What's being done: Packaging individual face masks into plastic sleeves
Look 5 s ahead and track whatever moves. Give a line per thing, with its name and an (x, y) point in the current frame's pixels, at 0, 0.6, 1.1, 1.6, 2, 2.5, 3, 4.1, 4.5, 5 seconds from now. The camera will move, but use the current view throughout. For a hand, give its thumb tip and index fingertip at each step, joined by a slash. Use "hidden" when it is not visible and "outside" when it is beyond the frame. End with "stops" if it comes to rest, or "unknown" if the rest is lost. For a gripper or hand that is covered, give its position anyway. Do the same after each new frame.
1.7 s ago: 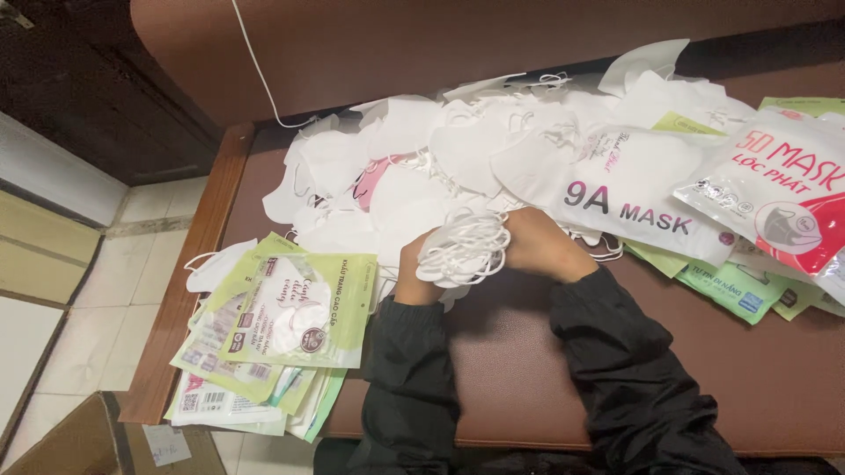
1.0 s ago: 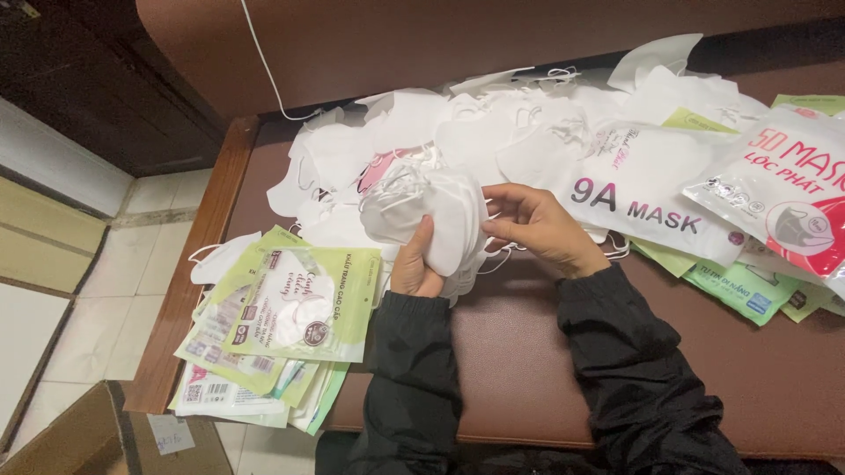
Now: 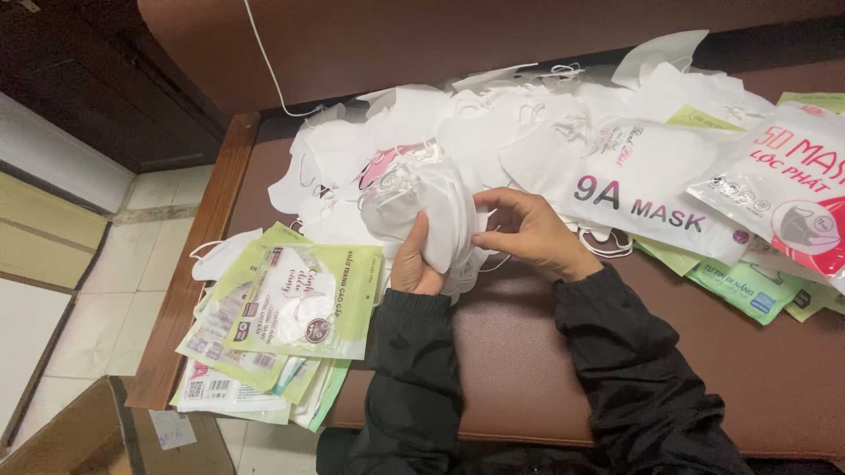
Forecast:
stack of white face masks: (420, 211) (419, 211) (424, 211) (421, 209) (421, 209) (421, 208) (423, 208) (440, 210) (471, 227) (449, 218)
left hand: (429, 209)/(435, 198) (432, 208)/(439, 197) (430, 205)/(437, 195) (430, 206)/(437, 194) (432, 207)/(438, 196) (429, 207)/(436, 196) (431, 204)/(437, 193) (455, 220)/(423, 201) (477, 238)/(457, 222) (486, 236)/(458, 219)
right hand: (477, 242)/(471, 197) (476, 223)/(466, 208) (477, 227)/(476, 172) (476, 219)/(471, 181) (476, 220)/(469, 193) (469, 233)/(467, 195) (477, 223)/(473, 174) (488, 227)/(495, 164) (493, 235)/(492, 208) (492, 221)/(505, 168)

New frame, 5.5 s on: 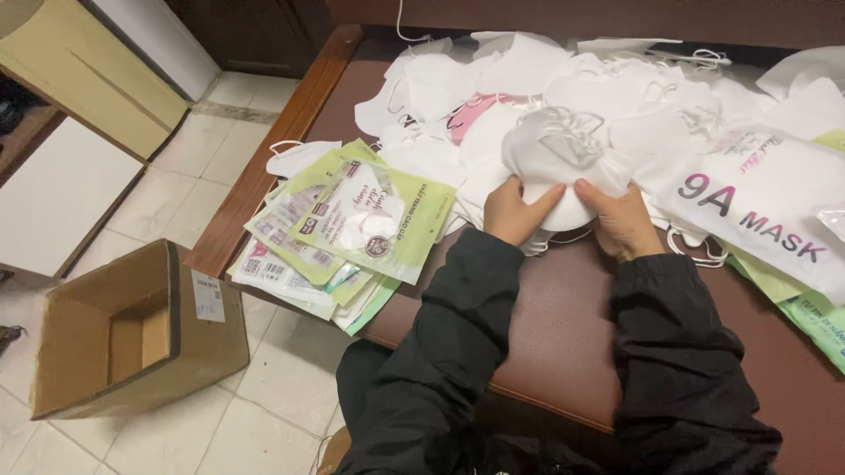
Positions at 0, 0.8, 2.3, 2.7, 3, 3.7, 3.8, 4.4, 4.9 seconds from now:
stack of white face masks: (565, 161) (587, 190) (582, 250) (591, 276) (598, 256) (528, 235) (516, 234) (578, 227) (577, 232)
green plastic mask sleeve: (374, 218) (374, 213) (496, 233) (499, 229) (519, 229) (525, 240) (530, 245) (586, 228) (584, 237)
left hand: (563, 189)/(531, 187) (410, 237)/(414, 230) (514, 241)/(511, 233) (511, 237)/(516, 217) (536, 257)/(547, 237) (542, 267)/(561, 249) (555, 272)/(575, 258) (604, 299)/(616, 274) (555, 268)/(584, 255)
right hand: (571, 182)/(588, 164) (576, 192)/(587, 178) (586, 244)/(594, 220) (595, 267)/(589, 248) (576, 237)/(585, 214) (541, 259)/(536, 259) (550, 262)/(544, 262) (592, 269)/(583, 280) (591, 241)/(581, 267)

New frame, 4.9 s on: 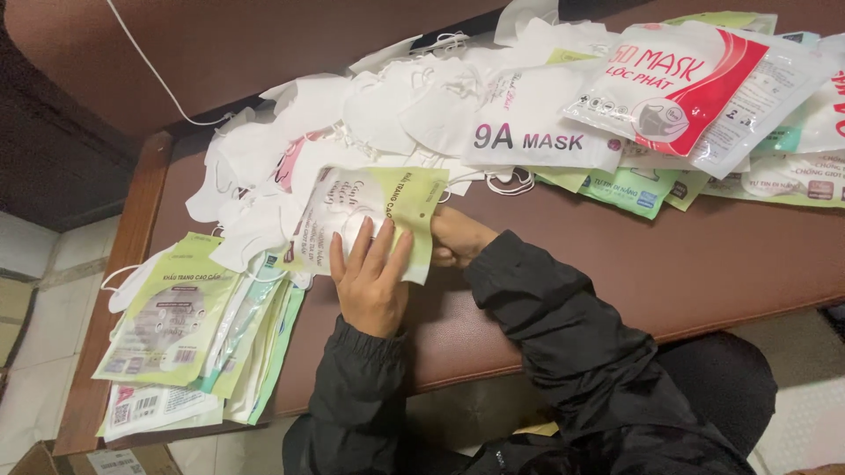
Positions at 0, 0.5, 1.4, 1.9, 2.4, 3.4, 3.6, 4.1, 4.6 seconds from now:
stack of white face masks: (363, 220) (405, 261) (584, 73) (528, 172) stops
green plastic mask sleeve: (367, 222) (405, 257) (596, 67) (538, 172) stops
stack of white face masks: (321, 172) (321, 172) (321, 172) (321, 172) (321, 172) (342, 200) (341, 196) (334, 185) (287, 222)
left hand: (400, 259)/(411, 236) (337, 265)/(337, 258) (353, 245)/(349, 236) (292, 226)/(288, 218) (283, 198)/(282, 193) (308, 196)/(309, 191) (299, 198)/(303, 191) (299, 191)/(293, 185) (266, 229)/(242, 209)
right hand: (422, 221)/(428, 247) (414, 265)/(399, 208) (616, 60)/(632, 56) (382, 184)/(381, 159) (385, 190)/(387, 184) (380, 182)/(386, 176) (383, 174)/(387, 169) (371, 174)/(380, 170) (364, 205)/(375, 179)

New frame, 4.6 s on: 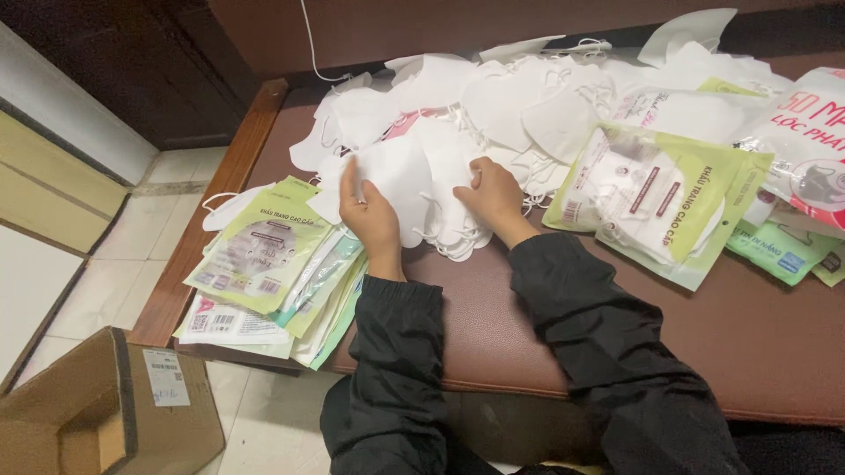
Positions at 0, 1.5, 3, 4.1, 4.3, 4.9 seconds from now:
left hand: (365, 188)/(350, 163) (367, 191)/(367, 169) (372, 186)/(340, 157) (371, 184)/(314, 164) (372, 187)/(358, 164) (374, 186)/(370, 168)
right hand: (457, 189)/(473, 167) (484, 181)/(483, 177) (453, 202)/(466, 160) (450, 208)/(465, 163) (461, 201)/(468, 174) (477, 172)/(481, 166)

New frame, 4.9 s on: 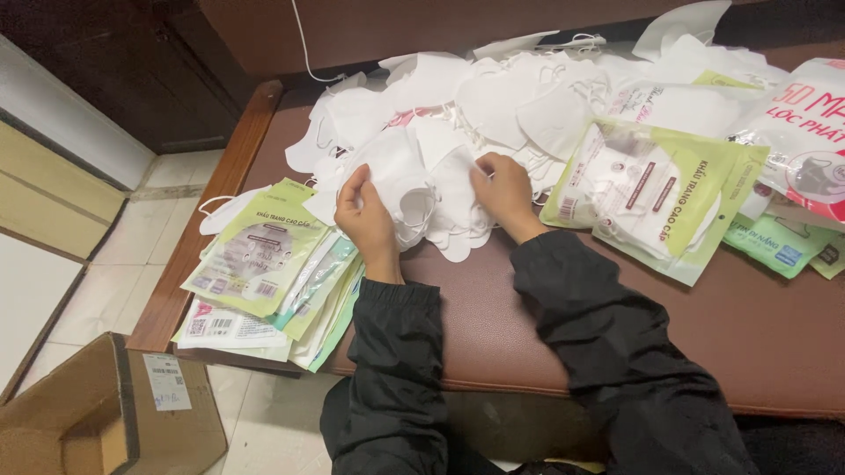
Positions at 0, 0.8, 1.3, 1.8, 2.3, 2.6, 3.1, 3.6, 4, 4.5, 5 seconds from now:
stack of white face masks: (392, 178) (396, 181) (397, 180) (431, 171) (390, 179) (390, 180) (387, 184) (433, 177) (400, 183) stops
left hand: (370, 187)/(367, 168) (376, 182)/(339, 164) (376, 186)/(374, 170) (381, 174)/(393, 168) (360, 183)/(330, 164) (362, 191)/(359, 173) (368, 188)/(364, 173) (402, 167)/(402, 166) (369, 171)/(369, 174) stops
right hand: (474, 170)/(478, 164) (450, 201)/(466, 161) (473, 178)/(475, 170) (481, 148)/(486, 144) (448, 207)/(468, 169) (470, 173)/(472, 170) (498, 137)/(501, 137) (479, 146)/(482, 147) (489, 178)/(510, 148) (491, 176)/(497, 157) (485, 187)/(497, 175)

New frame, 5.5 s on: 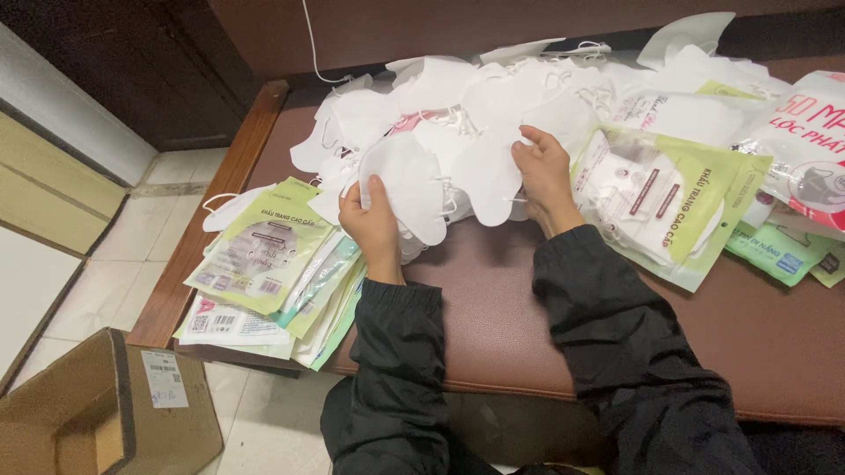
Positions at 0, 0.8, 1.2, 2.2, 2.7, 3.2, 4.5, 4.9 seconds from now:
stack of white face masks: (405, 189) (416, 194) (420, 194) (440, 227) (447, 215) (465, 191) (440, 204) (453, 218)
left hand: (376, 177)/(374, 178) (393, 179)/(390, 180) (393, 178)/(390, 178) (407, 175)/(384, 164) (451, 217)/(441, 183) (437, 211)/(441, 187) (455, 222)/(442, 197) (475, 196)/(464, 183)
right hand: (516, 147)/(523, 133) (507, 148)/(514, 158) (526, 120)/(513, 129) (447, 204)/(449, 190) (466, 226)/(477, 193) (483, 200)/(488, 188) (464, 222)/(462, 191) (470, 228)/(471, 204)

